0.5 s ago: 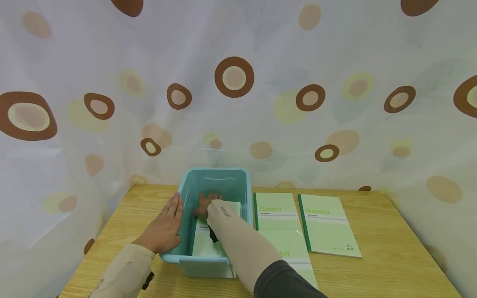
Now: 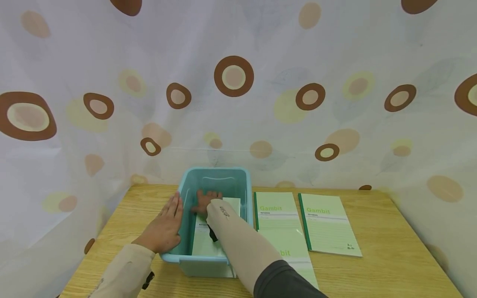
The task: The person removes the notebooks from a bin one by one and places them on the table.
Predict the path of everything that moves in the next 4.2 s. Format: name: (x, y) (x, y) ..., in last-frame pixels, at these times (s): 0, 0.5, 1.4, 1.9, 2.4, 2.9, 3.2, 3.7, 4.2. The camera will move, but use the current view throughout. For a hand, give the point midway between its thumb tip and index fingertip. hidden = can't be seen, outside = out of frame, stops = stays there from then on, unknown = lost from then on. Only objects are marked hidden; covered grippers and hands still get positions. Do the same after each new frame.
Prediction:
light green notebook: (216, 232) (218, 227) (219, 191) (242, 175) (309, 214) (340, 252) (351, 268) (348, 274) (346, 274)
right hand: (203, 201) (204, 191) (205, 149) (228, 128) (291, 168) (316, 208) (319, 223) (316, 233) (314, 235)

